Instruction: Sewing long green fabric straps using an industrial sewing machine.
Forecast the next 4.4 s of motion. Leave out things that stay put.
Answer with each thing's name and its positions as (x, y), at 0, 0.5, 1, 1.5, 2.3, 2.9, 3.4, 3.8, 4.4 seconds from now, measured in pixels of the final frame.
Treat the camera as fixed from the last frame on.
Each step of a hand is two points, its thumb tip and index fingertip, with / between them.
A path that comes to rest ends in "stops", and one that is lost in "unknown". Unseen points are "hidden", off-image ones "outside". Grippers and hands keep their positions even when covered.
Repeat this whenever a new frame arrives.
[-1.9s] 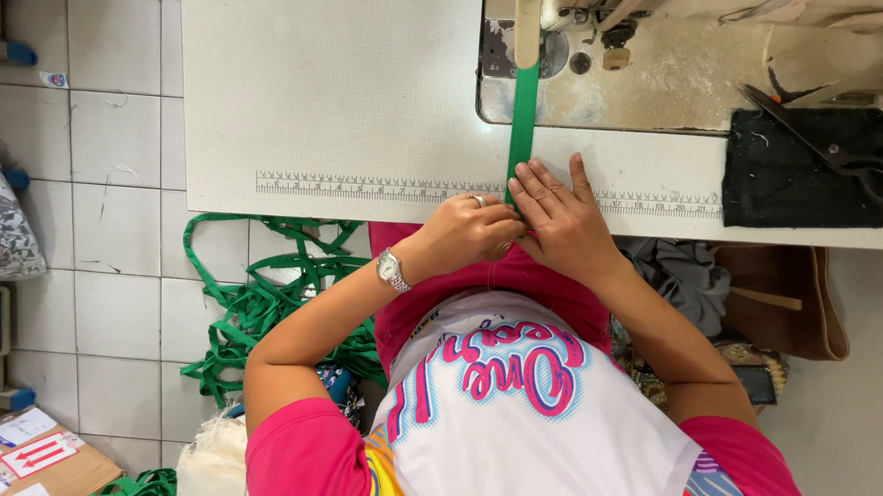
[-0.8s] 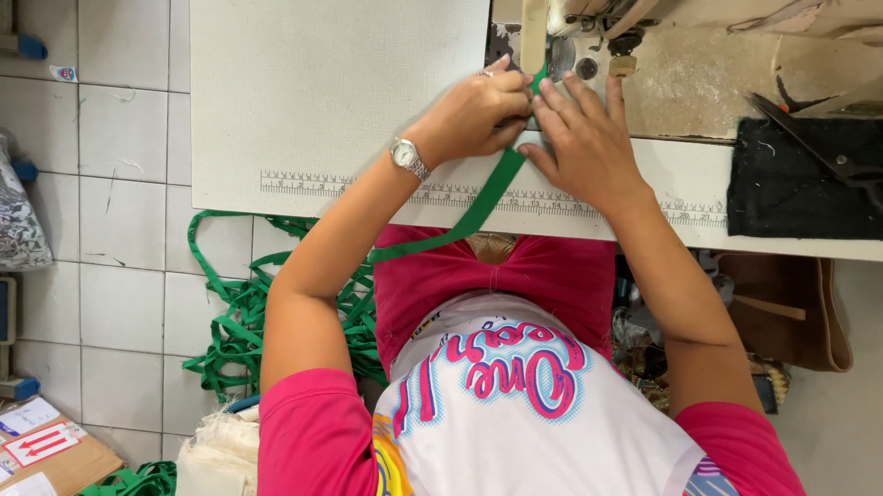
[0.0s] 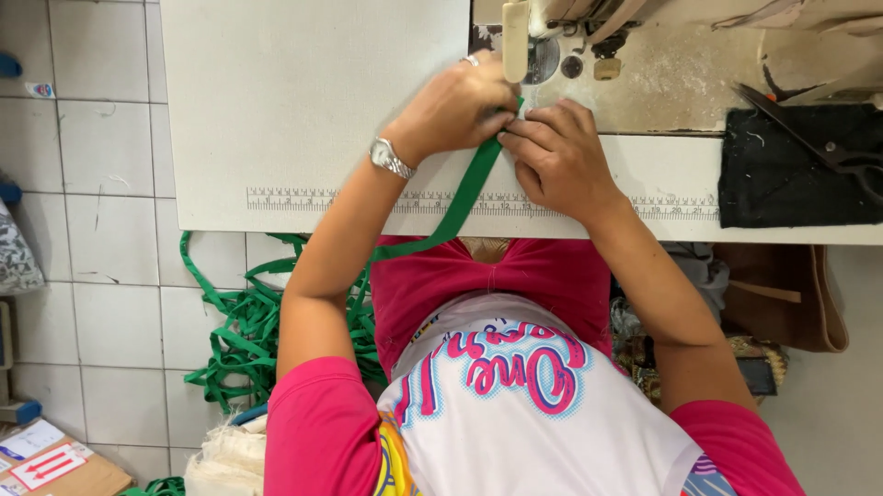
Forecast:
long green fabric strap: (477, 174) (502, 161) (497, 164) (522, 196) (512, 199) (511, 191) (510, 186) (517, 173) (517, 159)
left hand: (508, 106)/(504, 108) (511, 96)/(518, 80) (518, 71)/(525, 39) (526, 272)/(520, 277) (504, 376)/(522, 374) (507, 318)/(504, 323) (476, 319)/(470, 307) (480, 324)/(471, 315) (488, 334)/(471, 327)
right hand: (519, 148)/(502, 137) (537, 119)/(524, 101) (541, 112)/(531, 78) (524, 153)/(509, 115) (495, 275)/(476, 257) (489, 266)/(477, 253) (488, 256)/(476, 247) (500, 231)/(487, 210) (516, 226)/(491, 190)

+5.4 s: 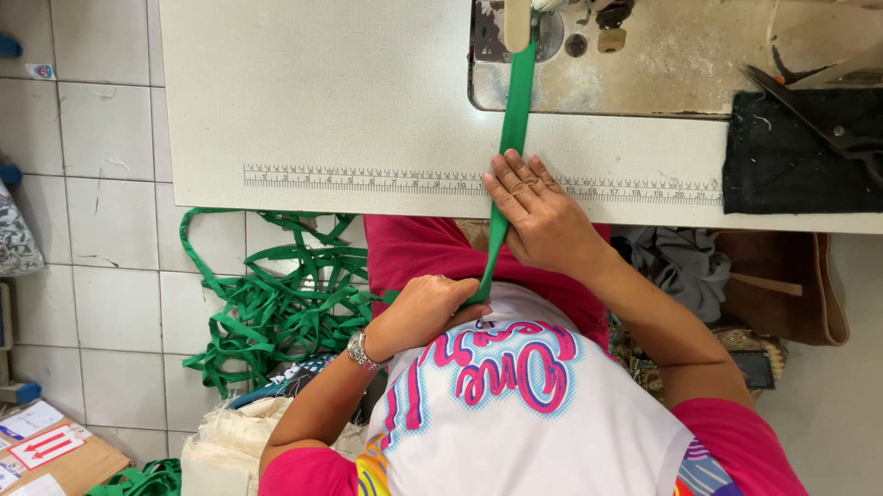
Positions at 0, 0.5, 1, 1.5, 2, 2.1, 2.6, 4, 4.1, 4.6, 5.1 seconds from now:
long green fabric strap: (513, 135) (513, 135) (513, 134) (513, 135) (513, 132) (512, 127) (518, 86) (494, 142) (505, 138) (490, 135) (494, 129)
left hand: (487, 311)/(465, 307) (487, 310)/(464, 307) (486, 310)/(464, 306) (485, 309)/(476, 298) (479, 257)/(480, 225) (478, 229)/(482, 209) (490, 168)/(504, 156) (509, 81)/(512, 67) (520, 90)/(519, 84) (501, 91)/(501, 90) (519, 67)/(536, 46)
right hand: (512, 217)/(481, 176) (509, 219)/(481, 176) (507, 220)/(482, 177) (508, 219)/(481, 176) (508, 217)/(482, 171) (504, 216)/(482, 168) (507, 193)/(492, 129) (529, 93)/(537, 58) (531, 84)/(529, 58) (531, 94)/(521, 86) (518, 93)/(518, 94)

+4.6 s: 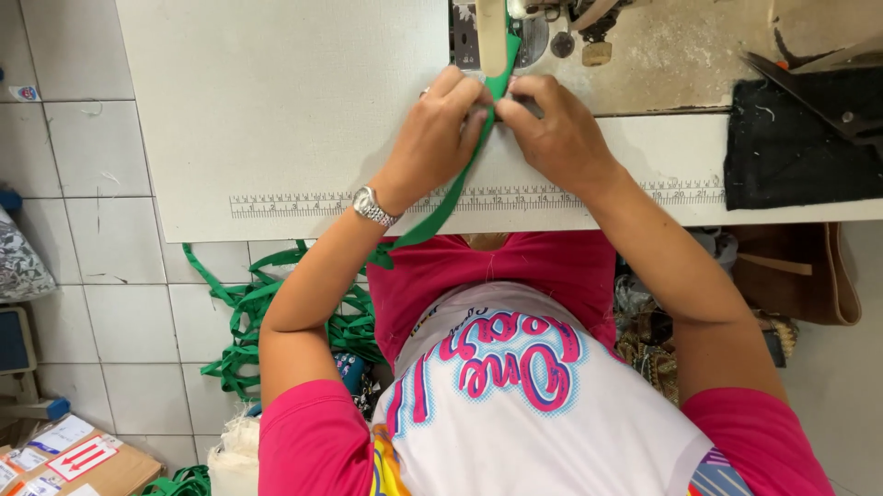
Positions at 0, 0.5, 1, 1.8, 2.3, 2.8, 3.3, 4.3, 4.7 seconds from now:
long green fabric strap: (473, 154) (476, 149) (493, 152) (489, 191) (441, 248) (483, 254) (492, 210) (501, 155) (503, 156)
left hand: (481, 111)/(480, 110) (498, 83)/(514, 59) (503, 90)/(506, 47) (478, 263)/(475, 261) (409, 353)/(381, 364) outside/(442, 477) (465, 402)/(439, 402) (488, 280)/(495, 294) (492, 298)/(490, 311)
right hand: (514, 106)/(502, 101) (499, 111)/(499, 111) (526, 104)/(510, 97) (519, 110)/(499, 89) (482, 160)/(474, 154) (472, 326)/(454, 308) (480, 276)/(466, 262) (501, 220)/(470, 200) (501, 232)/(476, 197)

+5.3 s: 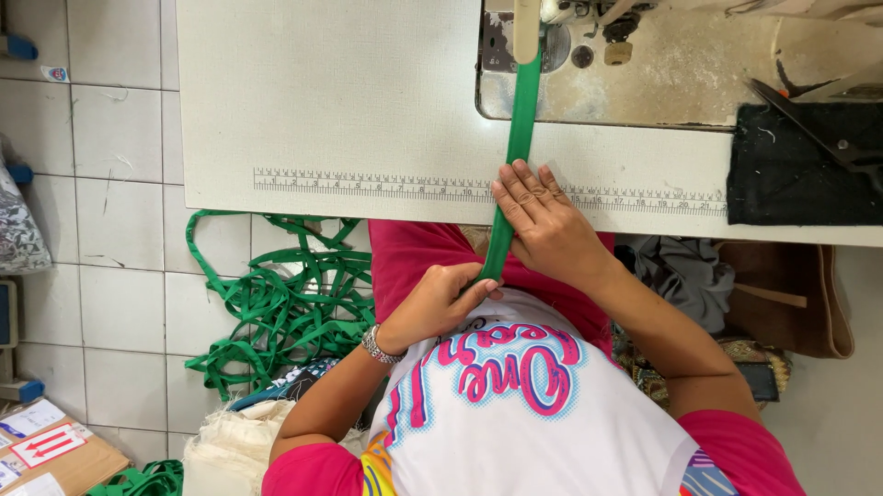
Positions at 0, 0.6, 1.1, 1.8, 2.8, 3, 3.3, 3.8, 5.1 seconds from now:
long green fabric strap: (520, 145) (518, 148) (519, 146) (519, 145) (518, 139) (517, 134) (516, 121) (497, 178) (492, 166)
left hand: (494, 282)/(492, 297) (489, 286)/(486, 296) (492, 288)/(487, 299) (486, 287)/(486, 289) (491, 271)/(498, 230) (491, 253)/(499, 217) (498, 220)/(507, 189) (514, 134)/(515, 120) (533, 86)/(531, 55)
right hand: (513, 225)/(490, 183) (505, 232)/(490, 186) (510, 228)/(493, 186) (505, 230)/(490, 185) (510, 222)/(490, 177) (506, 224)/(490, 173) (515, 224)/(494, 156) (523, 157)/(513, 91) (541, 104)/(532, 78)

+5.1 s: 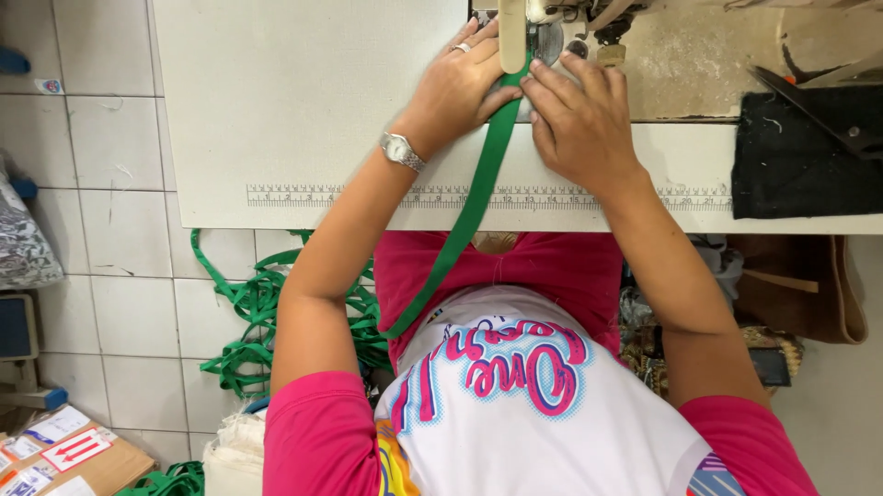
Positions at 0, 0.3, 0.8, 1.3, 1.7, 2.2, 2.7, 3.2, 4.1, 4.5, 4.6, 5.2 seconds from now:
long green fabric strap: (487, 172) (492, 171) (493, 175) (519, 204) (509, 196) (513, 176) (515, 165) stops
left hand: (526, 89)/(522, 55) (534, 79)/(527, 37) (530, 51)/(517, 29) (521, 308)/(538, 305) (502, 413)/(501, 413) (506, 326)/(491, 343) (500, 286)/(497, 289) (494, 302)/(481, 315) (493, 305)/(496, 311) (490, 302)/(479, 320) (493, 302)/(481, 321) (491, 302)/(489, 314)
right hand: (535, 107)/(524, 80) (541, 101)/(532, 68) (554, 95)/(549, 57) (526, 173)/(497, 145) (495, 261)/(481, 241) (501, 239)/(486, 218) (508, 225)/(486, 206) (515, 223)/(489, 199) (509, 228)/(482, 204) (510, 227)/(482, 202) (510, 227)/(481, 201) (494, 230)/(481, 202)

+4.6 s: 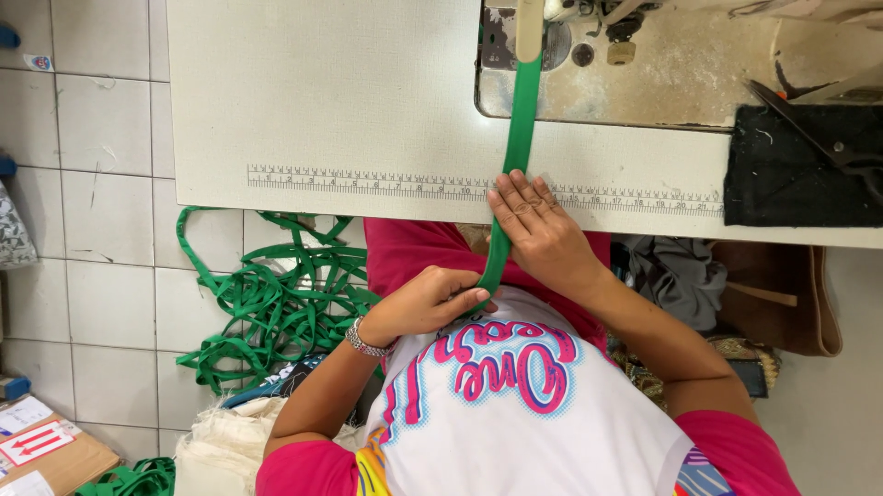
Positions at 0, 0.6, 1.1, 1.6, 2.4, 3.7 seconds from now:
long green fabric strap: (517, 154) (515, 155) (517, 154) (517, 155) (515, 133) (524, 68)
left hand: (492, 291)/(479, 310) (490, 291)/(487, 303) (486, 293)/(497, 264) (485, 288)/(497, 256) (501, 238)/(511, 228) (508, 92)/(516, 89)
right hand: (511, 221)/(484, 192) (495, 222)/(484, 193) (515, 219)/(489, 191) (501, 222)/(490, 192) (514, 219)/(493, 166) (501, 152)/(521, 89)

